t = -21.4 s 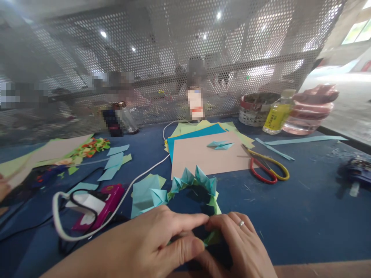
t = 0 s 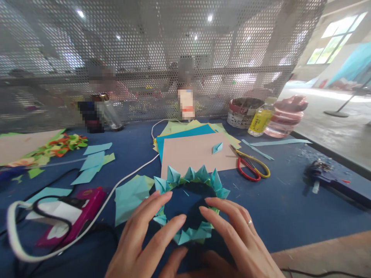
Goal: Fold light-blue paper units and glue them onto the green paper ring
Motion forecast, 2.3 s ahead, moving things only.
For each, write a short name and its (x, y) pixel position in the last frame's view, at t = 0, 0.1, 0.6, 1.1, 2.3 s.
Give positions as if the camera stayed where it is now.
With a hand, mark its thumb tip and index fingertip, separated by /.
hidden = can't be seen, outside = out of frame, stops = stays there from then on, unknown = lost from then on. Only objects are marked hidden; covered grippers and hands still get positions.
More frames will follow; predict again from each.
green paper ring with light-blue spikes: (191, 205) (191, 205) (193, 208) (191, 202) (181, 195)
right hand: (216, 232)/(202, 209) (220, 235)/(210, 211) (236, 240)/(231, 229) (241, 237)/(234, 238) (232, 160)/(233, 160)

